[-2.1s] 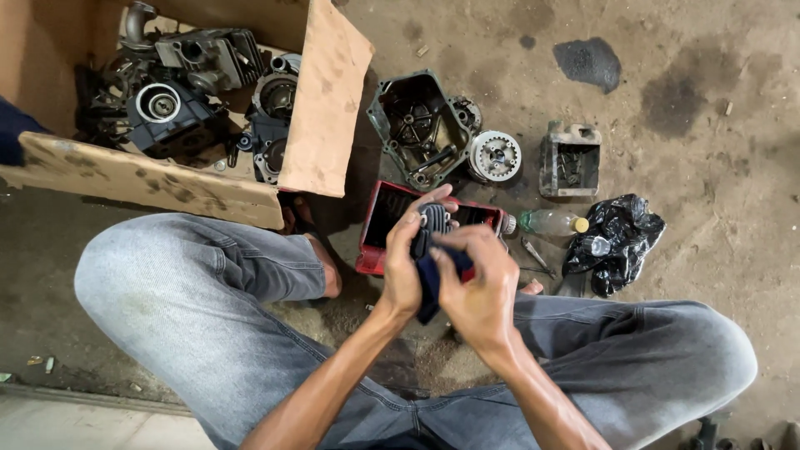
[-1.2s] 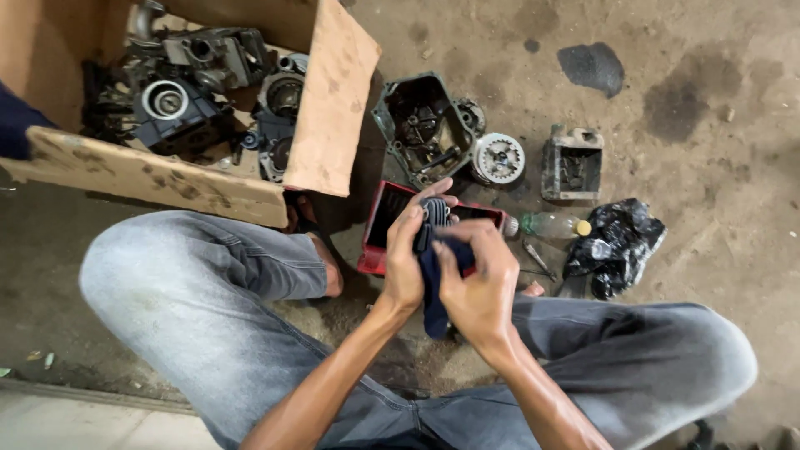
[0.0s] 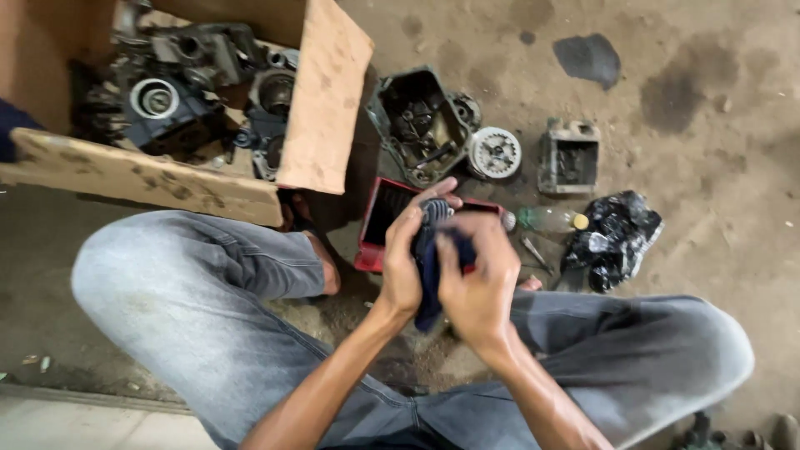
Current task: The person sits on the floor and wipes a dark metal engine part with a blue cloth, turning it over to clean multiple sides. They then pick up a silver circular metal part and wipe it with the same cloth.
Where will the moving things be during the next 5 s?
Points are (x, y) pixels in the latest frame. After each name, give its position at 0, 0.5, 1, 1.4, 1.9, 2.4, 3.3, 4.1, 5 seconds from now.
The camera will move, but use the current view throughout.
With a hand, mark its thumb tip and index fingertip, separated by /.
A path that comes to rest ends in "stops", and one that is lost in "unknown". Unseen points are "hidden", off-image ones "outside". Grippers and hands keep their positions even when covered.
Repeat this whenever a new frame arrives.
dark finned metal engine cover: (431, 225) (427, 233) (434, 232) (432, 231) (427, 223) (430, 226) (428, 244) (402, 227) (412, 236)
dark blue wiping cloth: (438, 267) (467, 280) (450, 297) (443, 279) (436, 282) (438, 276) (465, 247) (416, 296) (474, 265)
left hand: (420, 211)/(455, 183) (389, 201)/(446, 175) (403, 209)/(451, 185) (424, 225)/(460, 194) (413, 215)/(447, 186) (418, 215)/(457, 200) (402, 197)/(463, 177) (364, 177)/(427, 162) (379, 199)/(423, 198)
right hand: (439, 235)/(439, 228) (484, 256)/(479, 242) (432, 262)/(438, 236) (444, 242)/(444, 229) (433, 251)/(434, 245) (423, 244)/(429, 240) (483, 216)/(489, 202) (421, 286)/(413, 279) (489, 233)/(496, 225)

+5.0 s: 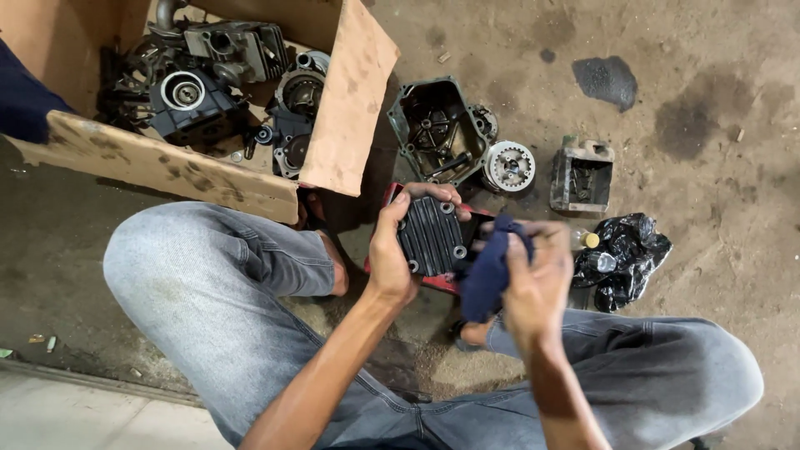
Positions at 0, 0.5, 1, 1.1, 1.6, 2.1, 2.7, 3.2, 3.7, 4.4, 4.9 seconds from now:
dark finned metal engine cover: (431, 236) (433, 239) (434, 240) (434, 240) (438, 245) (437, 249) (433, 244) (439, 249) (403, 222) (419, 235) (424, 235)
dark blue wiping cloth: (490, 269) (452, 290) (466, 299) (456, 296) (460, 295) (465, 302) (469, 299) (454, 304) (462, 316) (437, 299) (436, 289)
left hand: (401, 198)/(444, 199) (408, 203)/(445, 207) (405, 200)/(444, 206) (406, 202)/(443, 206) (412, 204)/(453, 210) (413, 203)/(455, 213) (408, 204)/(448, 212) (418, 206)/(455, 216) (363, 180)/(401, 183) (387, 210)/(410, 202) (390, 207)/(415, 203)
right hand: (508, 238)/(515, 230) (466, 249)/(473, 245) (466, 262)/(474, 251) (463, 263)/(475, 252) (470, 265)/(485, 256) (459, 291)/(487, 263) (466, 279)/(483, 245) (472, 264)/(489, 260) (449, 282)/(466, 278) (425, 268)/(442, 269) (420, 276)/(430, 272)

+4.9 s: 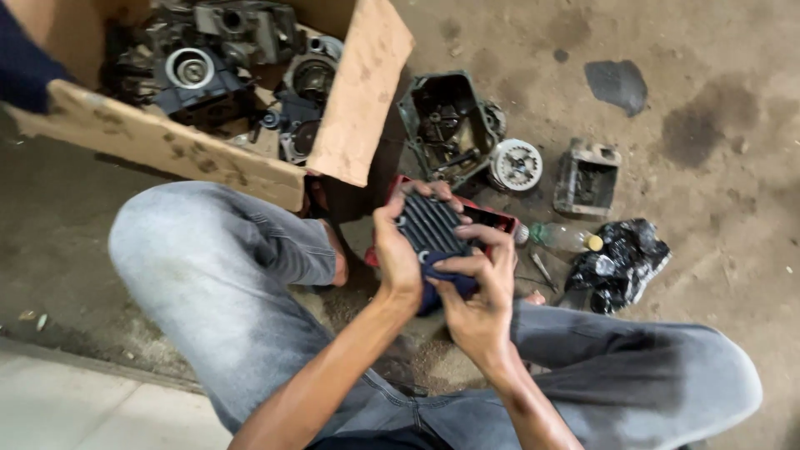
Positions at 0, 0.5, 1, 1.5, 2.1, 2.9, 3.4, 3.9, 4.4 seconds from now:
dark finned metal engine cover: (431, 228) (441, 227) (431, 232) (445, 248) (442, 244) (461, 255) (454, 254) (443, 252) (450, 250)
dark blue wiping cloth: (442, 283) (455, 266) (437, 281) (466, 248) (519, 244) (490, 260) (476, 266) (484, 254) (494, 275)
left hand: (398, 198)/(424, 195) (406, 187)/(467, 178) (405, 193)/(455, 179) (448, 227)/(466, 223) (422, 205)/(459, 220) (465, 224)/(466, 235) (462, 223)/(459, 235) (441, 220)/(450, 223) (440, 222)/(454, 228)
right hand: (426, 269)/(437, 265) (445, 260)/(453, 258) (435, 280)/(443, 274) (461, 242)/(459, 221) (543, 225)/(560, 199) (502, 226)/(502, 229) (494, 226)/(499, 232) (469, 236)/(473, 221) (499, 252)/(519, 221)

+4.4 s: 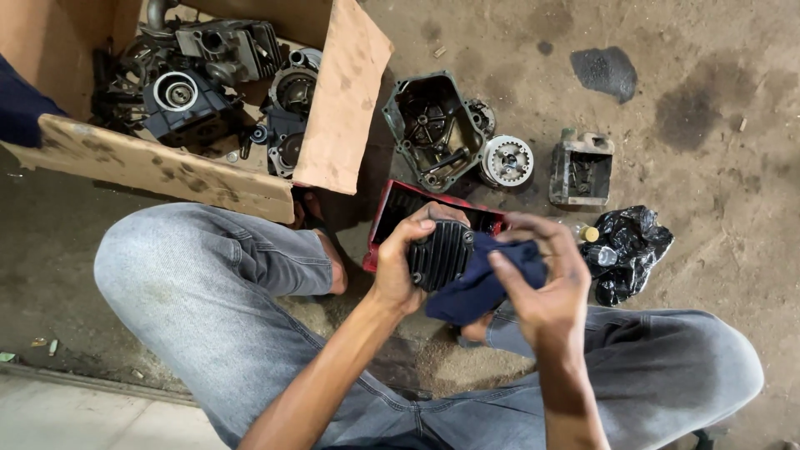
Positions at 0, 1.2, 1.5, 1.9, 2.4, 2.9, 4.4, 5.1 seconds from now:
dark blue wiping cloth: (485, 278) (463, 268) (465, 265) (467, 270) (469, 266) (473, 263) (463, 277) (469, 272)
left hand: (428, 228)/(443, 233) (437, 234)/(445, 231) (446, 241)/(451, 240) (448, 236)/(452, 237) (456, 240)/(458, 244) (461, 244)/(462, 247) (448, 243)/(454, 246) (449, 238)/(454, 236)
right hand: (489, 255)/(506, 222) (457, 254)/(455, 240) (461, 240)/(466, 231) (467, 234)/(469, 233) (470, 230)/(482, 220) (477, 225)/(485, 217) (470, 252)/(474, 240) (459, 267)/(466, 247)

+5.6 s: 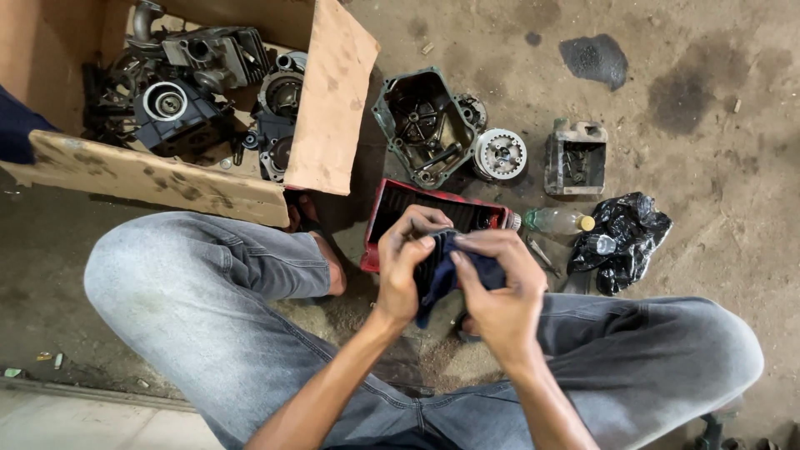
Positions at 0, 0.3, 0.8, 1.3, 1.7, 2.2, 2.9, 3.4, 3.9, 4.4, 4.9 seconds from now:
dark finned metal engine cover: (431, 259) (432, 256) (423, 257) (414, 250) (406, 244) (398, 238) (401, 243) (398, 230) (385, 236) (291, 164) (216, 143)
dark blue wiping cloth: (456, 274) (451, 271) (439, 275) (402, 265) (400, 271) (440, 289) (421, 292) (415, 265) (400, 250) (490, 277) (548, 291)
left hand: (433, 242)/(444, 240) (431, 240)/(440, 236) (428, 239)/(438, 238) (390, 214)/(427, 215) (381, 208)/(414, 208) (372, 197)/(398, 197) (385, 211)/(407, 206) (373, 193)/(405, 186) (364, 208)/(398, 180) (303, 161)/(294, 138) (243, 161)/(219, 157)
right hand: (452, 251)/(458, 247) (447, 245)/(450, 244) (444, 242)/(445, 241) (410, 259)/(401, 228) (412, 262)/(394, 231) (481, 261)/(458, 254) (432, 255)/(420, 270) (411, 274)/(420, 262) (404, 262)/(388, 237) (507, 241)/(489, 229) (580, 255)/(556, 242)

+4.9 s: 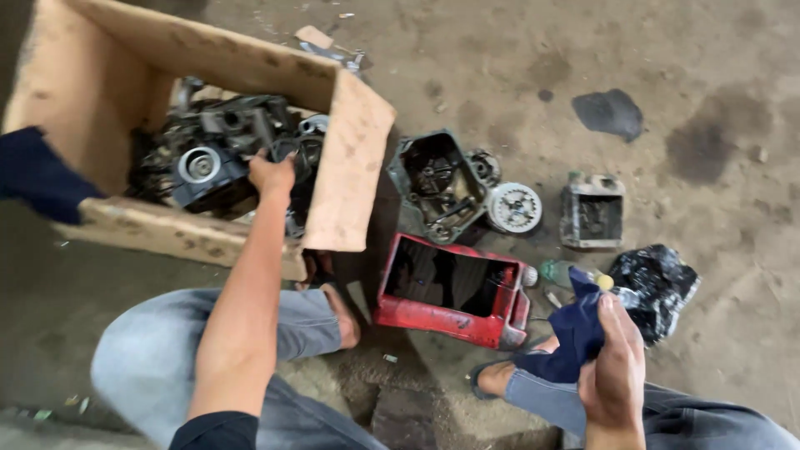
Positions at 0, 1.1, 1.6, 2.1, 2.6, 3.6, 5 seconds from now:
dark blue wiping cloth: (570, 331) (578, 371) (575, 379) (583, 370) (553, 323) (501, 288) (509, 320)
silver circular clutch plate: (514, 207) (485, 183) (490, 176) (548, 242) (524, 369) (509, 365) (527, 354)
left hand: (289, 157)/(269, 151) (476, 196)/(498, 165) (461, 185)/(498, 173) (464, 166)/(519, 179) (465, 290)/(509, 272) (459, 281)/(500, 280) (468, 282)/(505, 271)
right hand: (607, 302)/(584, 285) (625, 356)/(607, 330) (621, 362)/(602, 332) (600, 361)/(618, 317) (541, 327)/(566, 297) (505, 326)/(486, 296) (497, 340)/(468, 323)

